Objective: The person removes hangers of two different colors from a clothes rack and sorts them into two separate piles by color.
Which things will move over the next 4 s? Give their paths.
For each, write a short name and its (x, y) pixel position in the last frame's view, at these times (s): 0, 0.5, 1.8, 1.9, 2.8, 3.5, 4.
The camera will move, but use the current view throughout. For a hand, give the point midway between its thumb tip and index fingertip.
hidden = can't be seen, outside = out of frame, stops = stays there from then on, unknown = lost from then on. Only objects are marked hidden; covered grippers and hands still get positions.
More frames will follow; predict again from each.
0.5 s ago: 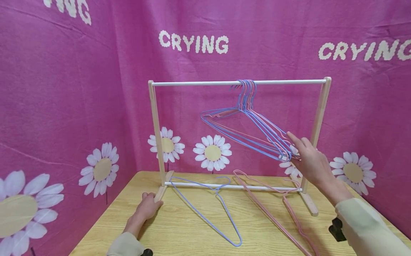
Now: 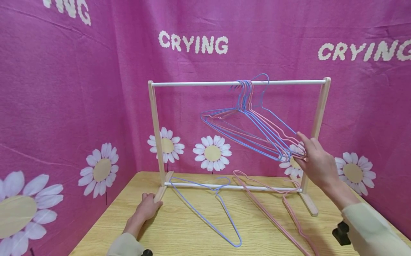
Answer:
blue wire hanger: (263, 128) (281, 127) (286, 149) (285, 151) (258, 172) (228, 184) (220, 191)
right hand: (294, 145) (305, 149) (309, 172) (308, 174) (281, 190) (252, 196) (243, 198)

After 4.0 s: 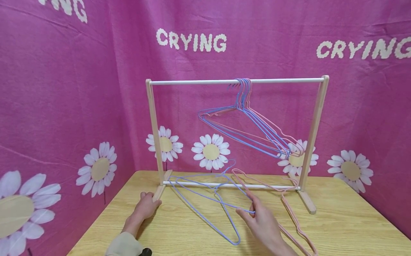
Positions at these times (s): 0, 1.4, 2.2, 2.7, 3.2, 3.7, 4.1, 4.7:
blue wire hanger: (218, 189) (214, 204) (210, 207) stops
right hand: (241, 197) (242, 233) (238, 232) (249, 199) (271, 169) (294, 150) (295, 147) (291, 147)

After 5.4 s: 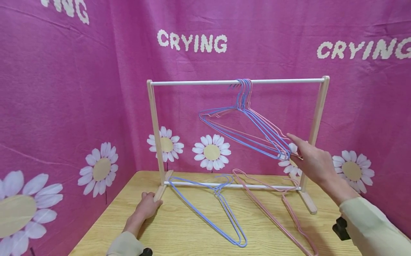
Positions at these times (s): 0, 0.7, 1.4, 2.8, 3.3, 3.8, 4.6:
pink wire hanger: (257, 130) (264, 126) (281, 128) (301, 130) (302, 140) (299, 151) (287, 170)
right hand: (288, 145) (298, 142) (310, 148) (330, 154) (331, 165) (328, 172) (317, 188)

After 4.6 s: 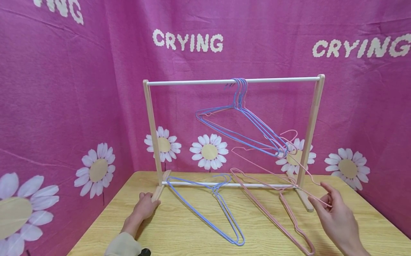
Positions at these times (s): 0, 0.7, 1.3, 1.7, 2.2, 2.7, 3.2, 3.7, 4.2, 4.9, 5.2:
pink wire hanger: (284, 169) (279, 182) (278, 189) (278, 198) (277, 207) (277, 211) stops
pink wire hanger: (250, 131) (250, 131) (250, 131) (250, 131) (250, 131) (250, 131) (250, 131) (250, 131) (251, 131) (253, 129) (259, 126)
right hand: (313, 186) (306, 196) (307, 203) (308, 214) (304, 234) (296, 199) (293, 160) (286, 143) (280, 145) (287, 144) (290, 145)

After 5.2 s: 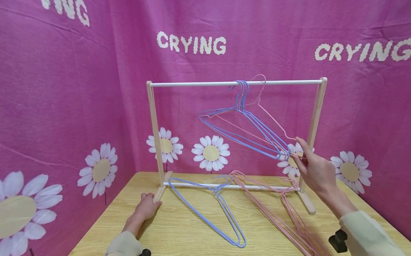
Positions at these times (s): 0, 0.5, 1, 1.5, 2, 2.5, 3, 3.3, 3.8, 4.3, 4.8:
pink wire hanger: (261, 128) (271, 129) (281, 131) (292, 127) (295, 138) (297, 153) (294, 166) (288, 179) (283, 192) (282, 200) (279, 212)
right hand: (292, 147) (303, 152) (309, 157) (317, 155) (321, 167) (326, 180) (323, 193) (321, 202) (315, 208) (316, 218) (310, 241)

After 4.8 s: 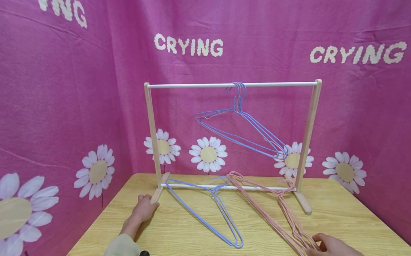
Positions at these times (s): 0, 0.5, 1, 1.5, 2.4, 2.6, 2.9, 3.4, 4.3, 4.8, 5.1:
pair of blue wire hangers: (246, 134) (246, 134) (246, 134) (246, 134) (246, 133) (247, 133) (247, 133) (251, 132) (263, 129) (262, 128) (260, 134)
right hand: (306, 241) (296, 199) (291, 161) (284, 150) (276, 147) (277, 145) (278, 144) (285, 144) (302, 140) (302, 138) (297, 144)

